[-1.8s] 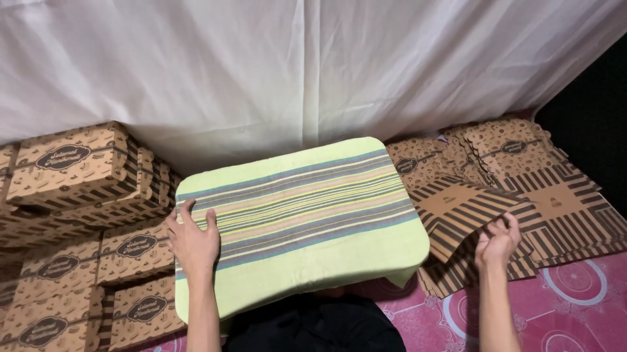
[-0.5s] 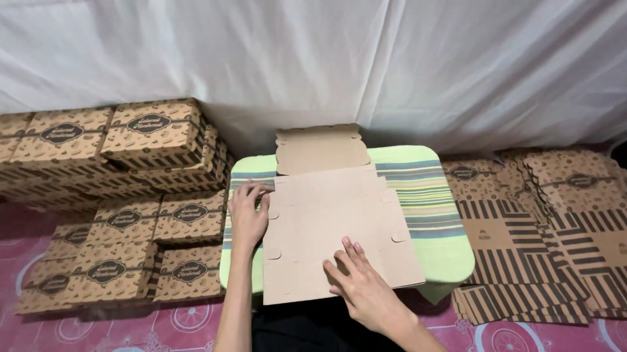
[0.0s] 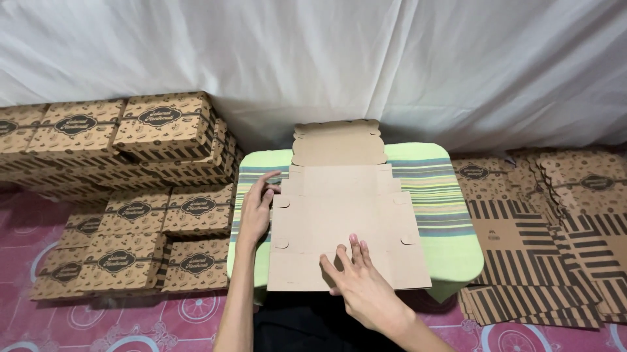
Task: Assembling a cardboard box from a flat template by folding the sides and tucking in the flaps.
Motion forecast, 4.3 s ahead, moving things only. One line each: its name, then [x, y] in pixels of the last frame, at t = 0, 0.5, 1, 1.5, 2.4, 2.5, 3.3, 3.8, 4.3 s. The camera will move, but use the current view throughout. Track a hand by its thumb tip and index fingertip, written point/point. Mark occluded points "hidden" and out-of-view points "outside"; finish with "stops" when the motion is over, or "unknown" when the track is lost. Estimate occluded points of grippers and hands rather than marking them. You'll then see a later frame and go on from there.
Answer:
brown cardboard box template: [343, 217] [342, 215] [342, 213] [342, 216] [341, 217] [340, 218] [328, 216] [337, 218] [337, 220]
brown cardboard box template: [343, 213] [342, 211] [341, 206] [339, 211] [336, 211] [336, 212] [429, 165] [549, 213] [512, 237]
right hand: [343, 288]/[326, 255] [339, 285]/[326, 252] [340, 258]/[332, 239] [339, 266]/[336, 243] [302, 279]/[289, 253] [318, 279]/[294, 255] [470, 231]/[473, 214] [566, 302]/[569, 297] [603, 295]/[598, 306]

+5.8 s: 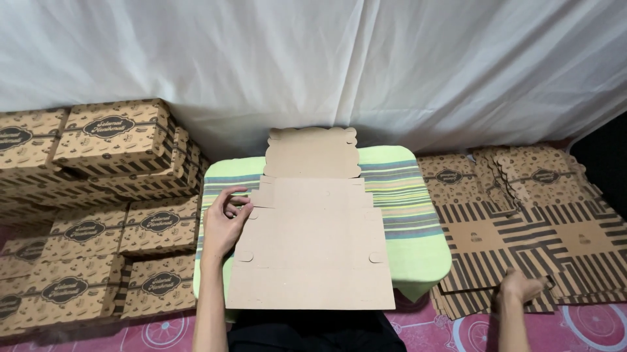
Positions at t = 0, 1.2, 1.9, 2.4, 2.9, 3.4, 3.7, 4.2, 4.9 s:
left hand: [251, 209]/[246, 190] [251, 251]/[249, 230] [330, 257]/[308, 219] [333, 262]/[312, 227] [337, 258]/[310, 227] [338, 255]/[317, 224] [343, 290]/[330, 225] [351, 277]/[337, 213] [355, 279]/[339, 218]
right hand: [510, 275]/[546, 279] [369, 249]/[362, 224] [331, 265]/[331, 234] [342, 270]/[338, 239] [335, 263]/[353, 214] [335, 246]/[333, 212] [339, 249]/[333, 214] [339, 245]/[343, 208] [347, 233]/[340, 203]

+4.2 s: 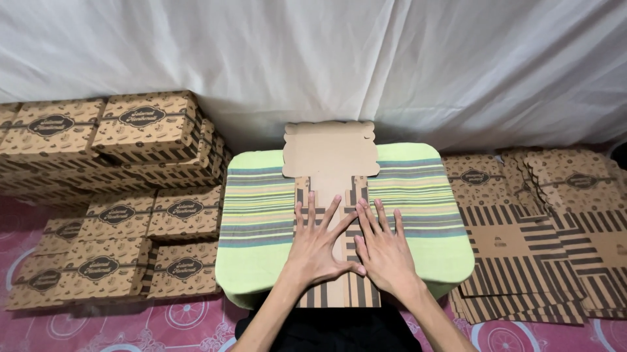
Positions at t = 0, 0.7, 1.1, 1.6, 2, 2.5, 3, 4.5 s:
left hand: [367, 274]/[356, 209] [371, 276]/[358, 214] [369, 272]/[357, 215] [364, 255]/[355, 213] [345, 205]/[320, 179] [325, 203]/[316, 184] [340, 268]/[315, 231] [290, 233]/[299, 224]
right hand: [357, 241]/[363, 205] [366, 230]/[359, 199] [370, 283]/[365, 247] [360, 218]/[357, 188] [356, 216]/[355, 186] [358, 217]/[355, 186] [355, 216]/[361, 183] [366, 239]/[360, 209]

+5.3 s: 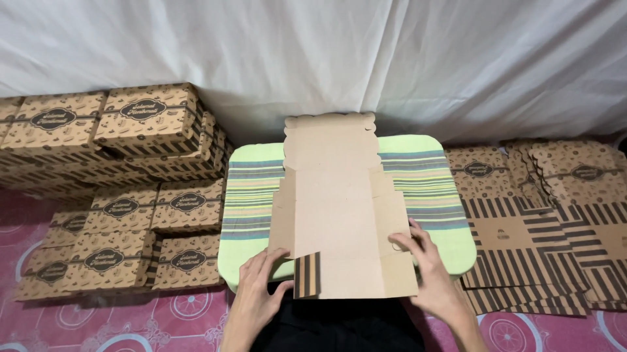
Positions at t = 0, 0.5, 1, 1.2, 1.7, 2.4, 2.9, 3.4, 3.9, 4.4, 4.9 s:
brown cardboard box template: [335, 209] [333, 200] [333, 194] stops
left hand: [291, 289]/[287, 252] [293, 267]/[285, 228] [299, 263]/[294, 235] [306, 260]/[300, 234] [285, 244]/[289, 228] [289, 239]/[272, 207] [292, 241]/[271, 201] stops
right hand: [394, 291]/[389, 239] [376, 265]/[408, 216] [383, 254]/[388, 224] [384, 250]/[399, 221] [312, 271]/[295, 253] [308, 273]/[291, 254] [303, 274]/[291, 242] [304, 282]/[290, 242] [308, 284]/[289, 244] [309, 287]/[287, 252] [310, 287]/[287, 246]

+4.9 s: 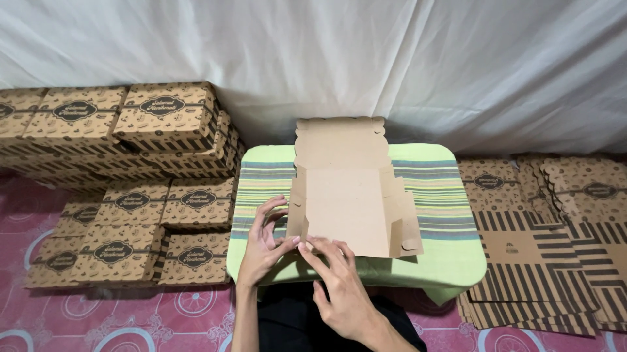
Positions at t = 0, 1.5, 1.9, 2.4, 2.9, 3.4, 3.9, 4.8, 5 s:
left hand: [301, 242]/[285, 202] [303, 242]/[284, 201] [303, 244]/[285, 202] [303, 244]/[295, 208] [303, 242]/[289, 203] [301, 238]/[296, 214] [299, 239]/[281, 198] [303, 238]/[304, 223] [304, 238]/[305, 223]
right hand: [319, 288]/[299, 246] [324, 287]/[299, 250] [323, 285]/[298, 248] [325, 270]/[305, 248] [328, 259]/[302, 236] [324, 255]/[303, 234] [321, 259]/[299, 242] [316, 234]/[306, 236] [307, 235]/[304, 244]

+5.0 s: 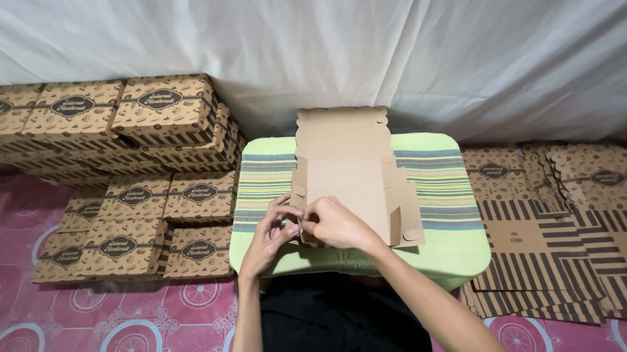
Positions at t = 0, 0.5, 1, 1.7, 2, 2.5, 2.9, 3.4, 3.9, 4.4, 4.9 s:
left hand: [303, 230]/[304, 216] [310, 233]/[303, 219] [308, 229]/[303, 227] [306, 225]/[302, 226] [309, 229]/[304, 227] [311, 225]/[308, 220] [399, 246]/[396, 233] [398, 246]/[399, 234] [396, 248]/[400, 238] [397, 234]/[393, 231] [388, 231]/[392, 236]
right hand: [306, 227]/[303, 236] [308, 228]/[306, 237] [305, 230]/[308, 238] [314, 229]/[319, 238] [316, 229]/[325, 234] [427, 225]/[432, 211] [412, 238]/[412, 224] [408, 244]/[407, 224] [406, 242]/[405, 228] [402, 243]/[404, 228] [400, 240]/[404, 231]

